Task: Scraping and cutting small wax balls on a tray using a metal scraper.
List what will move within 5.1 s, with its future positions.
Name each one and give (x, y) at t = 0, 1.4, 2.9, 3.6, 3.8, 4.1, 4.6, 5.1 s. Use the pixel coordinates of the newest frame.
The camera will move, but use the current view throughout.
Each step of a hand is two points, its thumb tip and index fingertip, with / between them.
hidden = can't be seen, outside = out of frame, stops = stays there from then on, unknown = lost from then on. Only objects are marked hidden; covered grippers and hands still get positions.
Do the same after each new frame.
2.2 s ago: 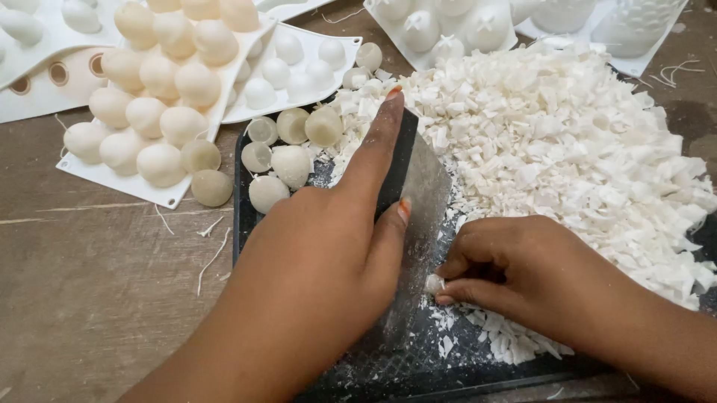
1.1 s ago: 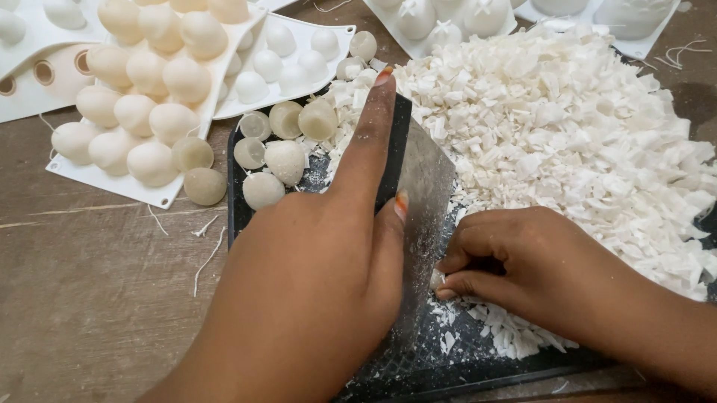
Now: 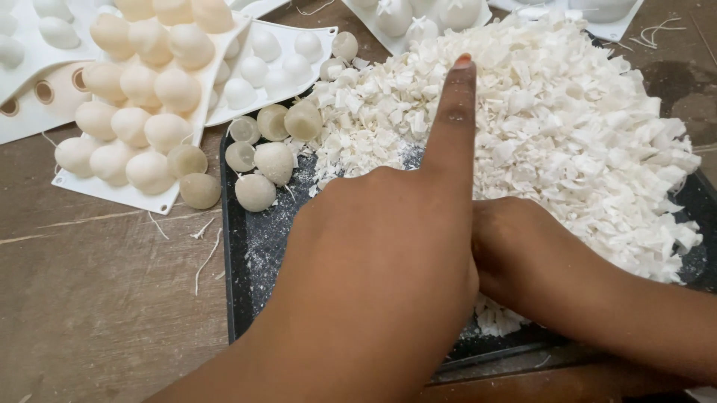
metal scraper with black handle: hidden hidden (332, 194) (332, 184) (333, 180) (339, 180) (349, 185) (354, 185)
left hand: (444, 253)/(436, 83) (472, 177)/(492, 45) (315, 174)/(270, 53) (316, 167)/(270, 60) (315, 167)/(267, 55) (321, 167)/(271, 59) (333, 178)/(286, 69) (339, 180)/(296, 75)
right hand: (452, 259)/(442, 246) (438, 267)/(439, 244) (428, 291)/(411, 262) (427, 292)/(413, 263) (422, 295)/(418, 266) stops

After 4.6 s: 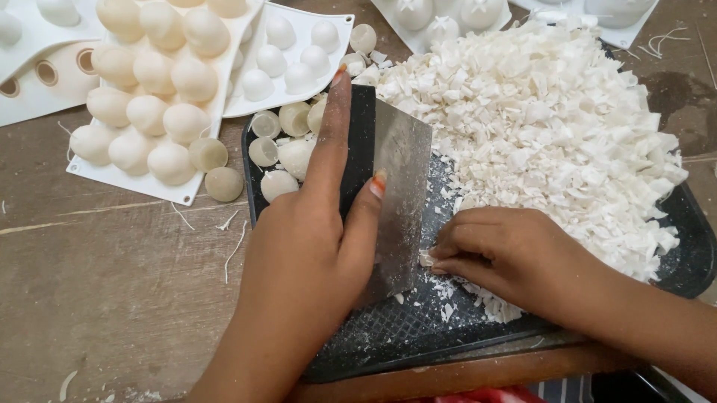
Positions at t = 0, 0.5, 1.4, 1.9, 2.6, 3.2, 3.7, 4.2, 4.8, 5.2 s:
metal scraper with black handle: (390, 193) (395, 193) (394, 205) (403, 194) (419, 172) (428, 161) (430, 158) (380, 189) (352, 204) (359, 211)
small white wax ball piece: (427, 259) (427, 259) (429, 265) (425, 263) (423, 268) hidden hidden (427, 273) (437, 254) (432, 257)
left hand: (376, 186)/(332, 81) (382, 188)/(342, 88) (378, 198)/(331, 98) (390, 201)/(345, 91) (405, 192)/(368, 90) (421, 187)/(392, 93) (422, 195)/(388, 98) (372, 173)/(327, 78) (341, 179)/(290, 88) (346, 184)/(290, 95)
right hand: (442, 275)/(441, 255) (440, 277)/(439, 255) (437, 283)/(442, 267) (436, 279)/(440, 265) (434, 280)/(438, 264) (437, 287)/(438, 269) (439, 285)/(439, 269) (441, 288)/(444, 273) (441, 273)/(432, 242) (440, 271)/(436, 256)

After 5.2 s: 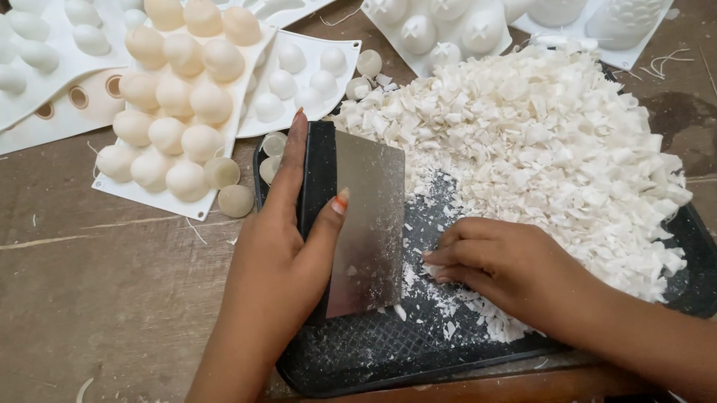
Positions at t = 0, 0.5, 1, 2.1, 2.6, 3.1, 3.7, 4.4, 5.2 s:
metal scraper with black handle: (358, 222) (364, 220) (367, 216) (378, 211) (384, 211) (394, 206) (439, 164) (381, 210) (400, 214)
left hand: (346, 196)/(294, 112) (350, 197)/(298, 114) (352, 193)/(300, 110) (365, 200)/(313, 114) (367, 200)/(315, 111) (379, 198)/(332, 107) (433, 198)/(413, 91) (368, 192)/(324, 89) (392, 202)/(355, 100)
right hand: (440, 281)/(437, 266) (434, 281)/(425, 255) (433, 285)/(424, 260) (438, 279)/(433, 258) (435, 280)/(435, 259) (437, 277)/(444, 263) (446, 274)/(434, 250) (443, 283)/(434, 260) (439, 279)/(438, 260)

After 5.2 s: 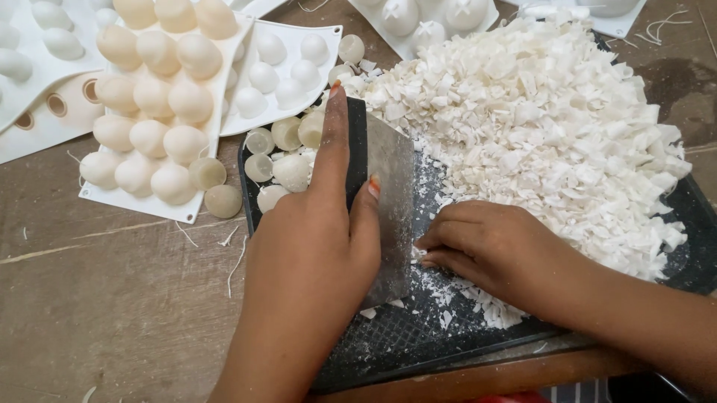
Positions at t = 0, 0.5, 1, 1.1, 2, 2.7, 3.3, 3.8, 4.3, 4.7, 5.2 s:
metal scraper with black handle: (383, 204) (405, 184) (410, 160) (412, 161) (373, 206) (394, 204) (401, 197) (421, 157) (397, 192) (363, 193) (361, 219)
left hand: (374, 191)/(328, 85) (395, 200)/(355, 94) (399, 214)/(368, 95) (403, 208)/(369, 88) (355, 189)/(304, 86) (380, 188)/(334, 77) (384, 193)/(344, 80) (410, 229)/(375, 87) (372, 174)/(344, 77) (346, 166)/(297, 63) (342, 192)/(296, 116)
right hand: (431, 268)/(429, 249) (433, 265)/(441, 251) (442, 262)/(437, 248) (443, 266)/(437, 249) (435, 274)/(426, 247) (433, 267)/(433, 248) (433, 266)/(435, 247) (446, 259)/(442, 243) (437, 262)/(441, 251) (435, 275)/(440, 252) (430, 278)/(395, 254)

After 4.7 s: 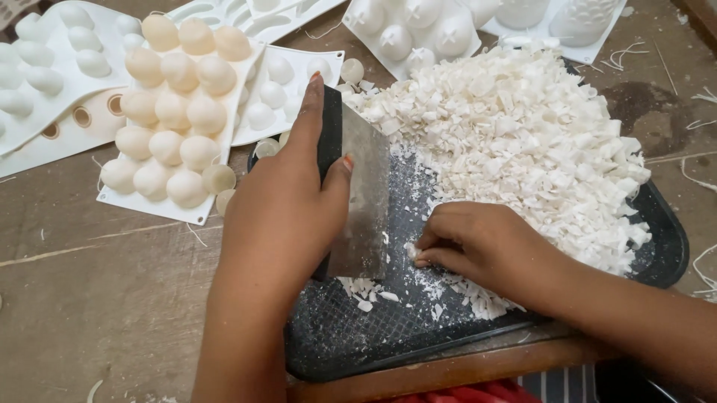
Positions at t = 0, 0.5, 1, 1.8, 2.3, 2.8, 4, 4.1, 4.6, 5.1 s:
metal scraper with black handle: (356, 188) (354, 214) (333, 210) (335, 210) (343, 214) (362, 215) (356, 211) (362, 213) stops
short white wick with wax bits: hidden hidden (424, 220) (539, 122) (612, 98) stops
left hand: (342, 164)/(303, 77) (338, 188)/(299, 124) (316, 180)/(271, 118) (319, 184)/(274, 120) (329, 190)/(286, 122) (351, 196)/(309, 125) (342, 186)/(298, 120) (345, 190)/(302, 125) (349, 191)/(309, 124) (350, 189)/(309, 122)
right hand: (420, 265)/(425, 245) (415, 265)/(385, 243) (433, 232)/(435, 220) (546, 121)/(548, 110) (435, 264)/(407, 247) (419, 266)/(423, 248) stops

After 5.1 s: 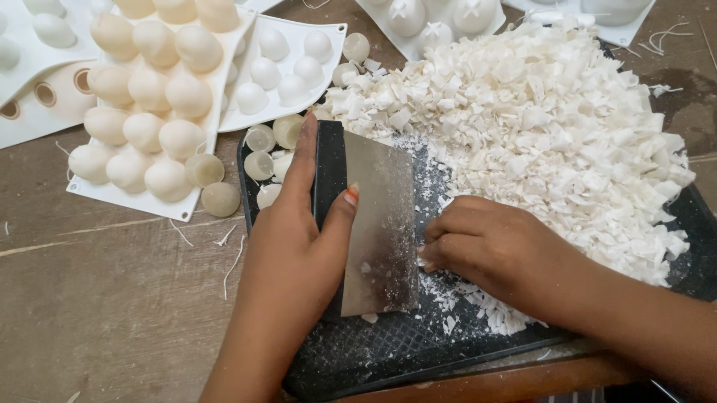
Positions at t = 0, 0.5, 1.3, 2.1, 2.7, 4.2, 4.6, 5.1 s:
left hand: (353, 192)/(305, 112) (355, 197)/(308, 117) (364, 200)/(320, 116) (343, 207)/(294, 123) (347, 205)/(297, 116) (352, 201)/(298, 108) (357, 202)/(309, 110) (353, 195)/(311, 114)

